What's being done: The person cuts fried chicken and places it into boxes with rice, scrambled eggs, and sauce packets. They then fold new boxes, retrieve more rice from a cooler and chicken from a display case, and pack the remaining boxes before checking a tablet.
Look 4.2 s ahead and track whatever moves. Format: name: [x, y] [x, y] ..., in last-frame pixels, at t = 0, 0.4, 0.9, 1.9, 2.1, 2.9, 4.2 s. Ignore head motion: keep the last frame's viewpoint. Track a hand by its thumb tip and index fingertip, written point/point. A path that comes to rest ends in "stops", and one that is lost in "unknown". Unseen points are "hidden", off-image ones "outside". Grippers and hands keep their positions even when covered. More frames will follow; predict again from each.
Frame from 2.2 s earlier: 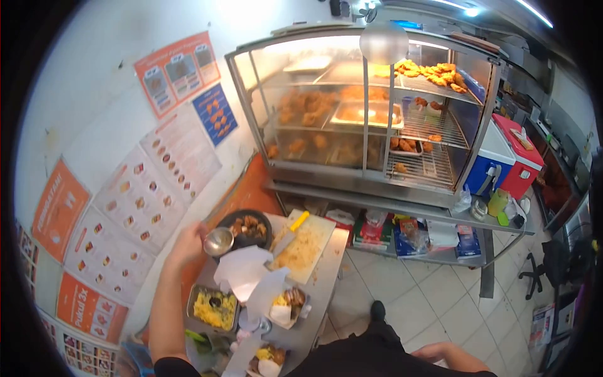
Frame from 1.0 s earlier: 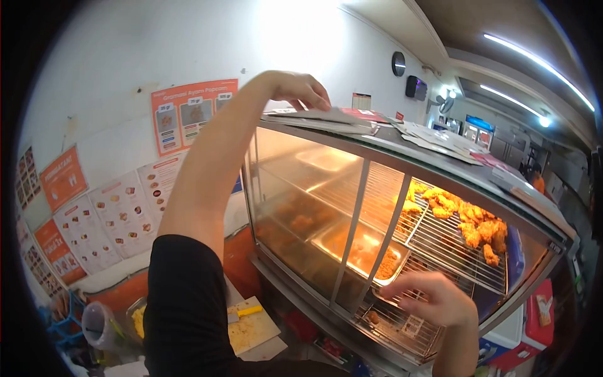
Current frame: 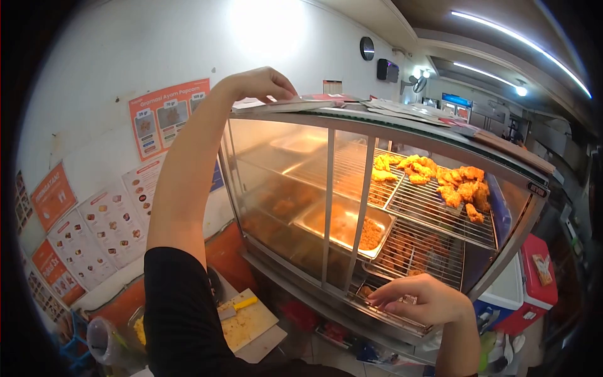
red and white takeaway box: [297, 102] [296, 104] [300, 103] [266, 45] [131, 108] hidden hidden
red and white takeaway box: hidden hidden hidden [268, 44] [174, 74] outside [97, 334]
left hand: [291, 97]/[294, 95] [309, 100]/[300, 101] [309, 99]/[300, 99] [222, 36]/[218, 38] [135, 141]/[137, 137] unknown
right hand: [387, 306]/[373, 296] [366, 291]/[355, 283] [370, 287]/[359, 278] [333, 195]/[330, 180] [182, 122]/[145, 107] outside unknown

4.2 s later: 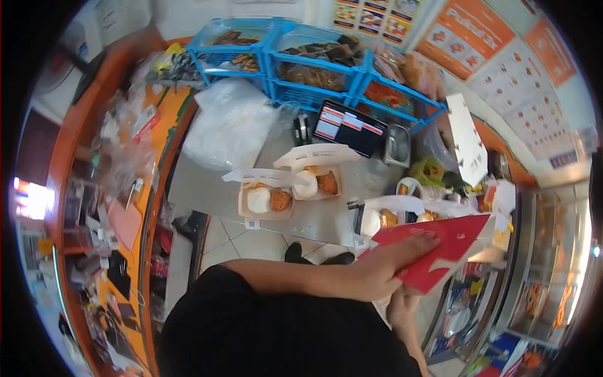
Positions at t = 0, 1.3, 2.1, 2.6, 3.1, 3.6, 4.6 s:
red and white takeaway box: [435, 247] [461, 358] [511, 345] [499, 322] [489, 325] [499, 331] [524, 271]
left hand: [416, 262]/[431, 239] [457, 365]/[468, 364] [502, 352]/[510, 351] [501, 302]/[494, 307] [496, 323]/[497, 318] [495, 335]/[492, 334] [524, 278]/[521, 277]
right hand: [399, 275]/[418, 254] [464, 364]/[465, 355] [501, 357]/[500, 353] [490, 330]/[492, 323] [493, 326]/[489, 327] [497, 336]/[494, 337] [524, 274]/[525, 271]

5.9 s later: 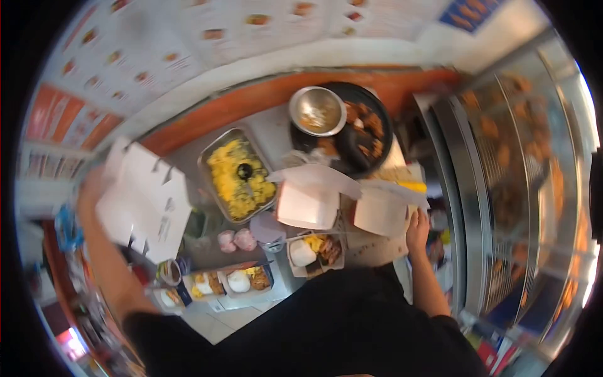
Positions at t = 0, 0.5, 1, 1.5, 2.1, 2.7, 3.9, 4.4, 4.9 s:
red and white takeaway box: [143, 200] [160, 179] [341, 320] [398, 355] outside outside [139, 364] [157, 331] [190, 362]
left hand: [107, 178]/[102, 165] [133, 316]/[113, 300] [285, 350]/[277, 341] outside outside outside [134, 366]/[126, 368] [140, 337]/[147, 333] outside/[169, 367]
right hand: [413, 212]/[419, 206] [362, 293]/[394, 210] [387, 369]/[382, 359] [409, 360]/[416, 349] outside outside [123, 354]/[134, 361] [163, 359]/[159, 355] [185, 372]/[186, 370]

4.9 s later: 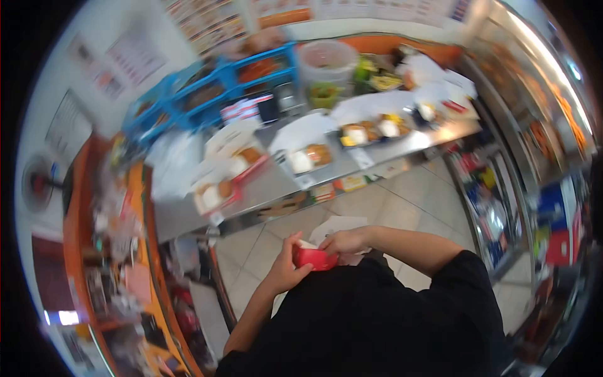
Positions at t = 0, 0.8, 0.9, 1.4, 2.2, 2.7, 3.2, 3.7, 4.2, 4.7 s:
red and white takeaway box: [320, 250] [466, 257] [470, 251] [495, 183] [448, 119] [459, 109] stops
left hand: [308, 260]/[300, 236] [478, 249]/[473, 247] [479, 245]/[475, 241] [497, 174]/[492, 176] [465, 123]/[464, 119] [475, 108]/[473, 103] [455, 105]/[453, 104] [454, 107]/[450, 108] [544, 39]/[545, 37] unknown
right hand: [323, 252]/[318, 257] [478, 255]/[471, 256] [486, 252]/[480, 251] [505, 172]/[505, 169] [473, 113]/[468, 115] [460, 96]/[458, 96] [463, 96]/[462, 98] [459, 100]/[460, 107] [539, 78]/[536, 73] [565, 117]/[563, 116]

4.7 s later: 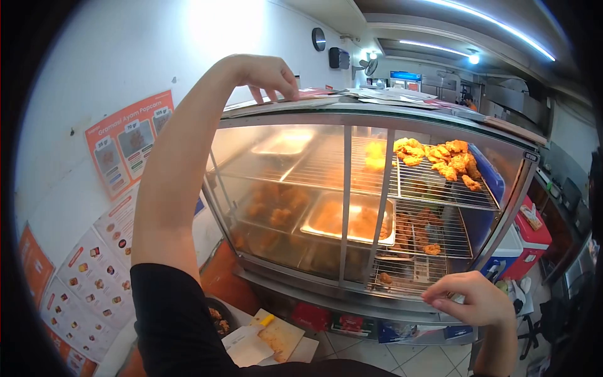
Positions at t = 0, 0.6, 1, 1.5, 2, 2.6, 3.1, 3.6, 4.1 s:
red and white takeaway box: [287, 98] [291, 100] [291, 99] [236, 28] [155, 349] hidden hidden hidden hidden
flat red and white box blank: hidden hidden hidden [237, 28] [150, 309] outside hidden outside outside
left hand: [295, 94]/[293, 94] [302, 103]/[309, 91] [300, 95]/[300, 92] [176, 45]/[172, 49] outside unknown
right hand: [435, 302]/[427, 295] [465, 304]/[459, 297] [471, 313]/[465, 307] [349, 129]/[346, 65] [238, 273]/[217, 229] outside unknown

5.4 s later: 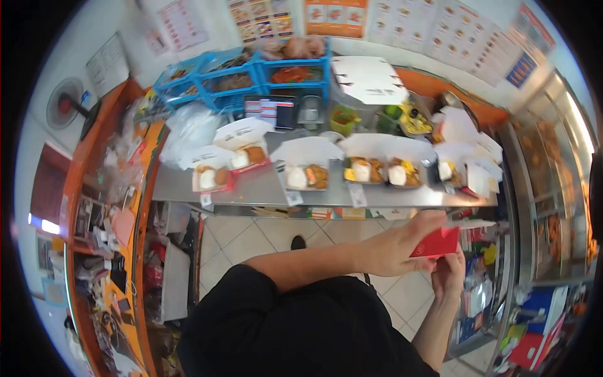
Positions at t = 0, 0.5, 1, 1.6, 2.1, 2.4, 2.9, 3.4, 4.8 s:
red and white takeaway box: [436, 242] [476, 308] [503, 277] [538, 204] [519, 222] [520, 223] [533, 216] [536, 217] [498, 180]
left hand: [434, 261]/[444, 224] [468, 320]/[484, 311] [502, 279]/[517, 267] [537, 217]/[543, 204] [512, 201]/[506, 211] [517, 202]/[510, 213] [531, 216]/[529, 203] [532, 215]/[528, 214] [513, 190]/[514, 185]
right hand: [446, 247]/[445, 233] [481, 313]/[478, 299] [525, 288]/[513, 280] [542, 221]/[537, 213] [518, 233]/[514, 227] [515, 226]/[513, 230] [530, 220]/[527, 226] [534, 215]/[531, 218] [509, 183]/[507, 184]

